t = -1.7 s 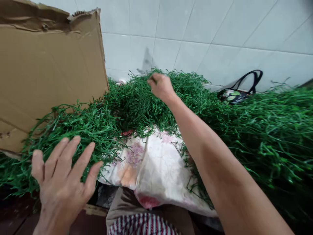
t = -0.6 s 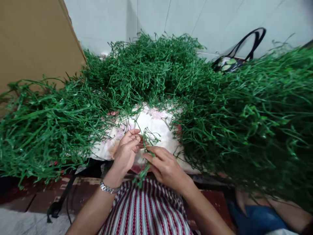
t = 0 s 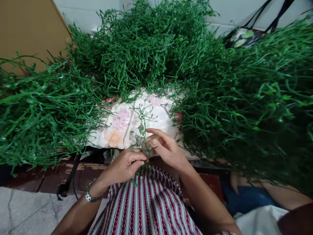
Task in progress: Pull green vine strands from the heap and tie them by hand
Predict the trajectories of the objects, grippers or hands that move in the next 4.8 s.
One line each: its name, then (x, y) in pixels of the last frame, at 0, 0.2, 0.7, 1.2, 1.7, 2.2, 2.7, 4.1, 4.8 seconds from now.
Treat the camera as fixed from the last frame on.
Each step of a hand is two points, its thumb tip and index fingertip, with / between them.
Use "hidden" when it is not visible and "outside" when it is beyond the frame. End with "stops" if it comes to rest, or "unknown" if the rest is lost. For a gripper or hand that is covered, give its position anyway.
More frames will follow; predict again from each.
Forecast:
small bunch of green vine strands: (143, 144) (143, 146) (141, 143) (145, 138) (144, 142) (144, 140) (149, 151) (150, 154) (157, 164)
left hand: (142, 161)/(146, 167) (143, 164)/(146, 171) (126, 147)/(132, 139) (139, 142)/(143, 140) (138, 146)/(143, 140) (141, 147)/(141, 140) (144, 156)/(148, 150) (147, 155)/(145, 161) (145, 164)/(140, 173)
right hand: (151, 141)/(146, 132) (146, 146)/(145, 146) (148, 145)/(151, 151) (133, 159)/(135, 163) (154, 144)/(148, 142) (150, 150)/(145, 149) (149, 154)/(146, 142) (149, 157)/(154, 160) (172, 164)/(176, 172)

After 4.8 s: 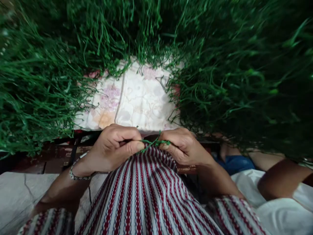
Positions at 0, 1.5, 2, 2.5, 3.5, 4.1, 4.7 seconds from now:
small bunch of green vine strands: (151, 143) (127, 120) (123, 117) (118, 116) (125, 122) (126, 126) (132, 127)
left hand: (137, 144)/(131, 154) (123, 95)/(135, 99) (116, 89)/(130, 97) (106, 79)/(124, 90) (121, 122)/(123, 125) (125, 124)/(123, 125) (132, 131)/(131, 131)

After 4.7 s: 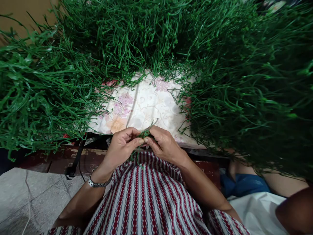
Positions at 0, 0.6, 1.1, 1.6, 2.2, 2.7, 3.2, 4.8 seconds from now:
small bunch of green vine strands: (144, 134) (145, 162) (144, 165) (130, 153) (142, 137) (140, 145) hidden (128, 139)
left hand: (144, 139)/(143, 138) (145, 162)/(129, 169) (138, 168)/(128, 180) (131, 140)/(126, 148) (142, 132)/(138, 141) (141, 140)/(141, 139) unknown
right hand: (144, 139)/(148, 142) (148, 170)/(159, 170) (154, 168)/(167, 170) (168, 152)/(172, 161) (136, 147)/(137, 141) (142, 148)/(142, 151) (151, 170)/(152, 173) (221, 185)/(218, 186)

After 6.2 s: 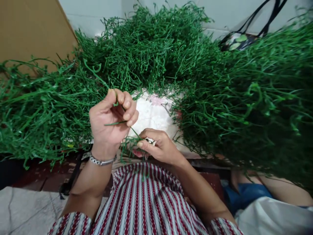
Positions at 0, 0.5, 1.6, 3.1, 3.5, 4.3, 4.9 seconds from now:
small bunch of green vine strands: (128, 134) (141, 130) (147, 132) (144, 144) (147, 162) (146, 163) (138, 141)
left hand: (116, 83)/(122, 103) (113, 113)/(115, 110) (141, 137)/(151, 133) (142, 140)/(142, 145) (136, 157)/(138, 166) (128, 158)/(135, 163) (134, 132)/(135, 134)
right hand: (137, 143)/(138, 145) (145, 128)/(147, 130) (153, 132)/(148, 131) (144, 145)/(142, 138) (147, 163)/(150, 164) (174, 165)/(182, 172) (173, 139)/(167, 137)

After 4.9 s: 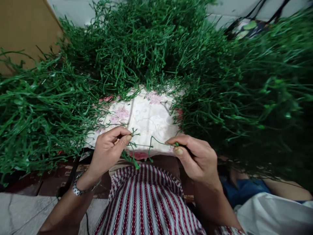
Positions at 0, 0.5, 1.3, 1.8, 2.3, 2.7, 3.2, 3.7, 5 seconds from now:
small bunch of green vine strands: (134, 147) (139, 143) (141, 138) (136, 142) (132, 134) (132, 133) (136, 134) (137, 140) (148, 130)
left hand: (129, 137)/(130, 138) (137, 132)/(137, 133) (141, 131)/(140, 134) (140, 126)/(136, 126) (135, 113)/(131, 116) (139, 116)/(137, 116) (134, 136)/(133, 140) (131, 141)/(133, 145) (150, 126)/(147, 128)

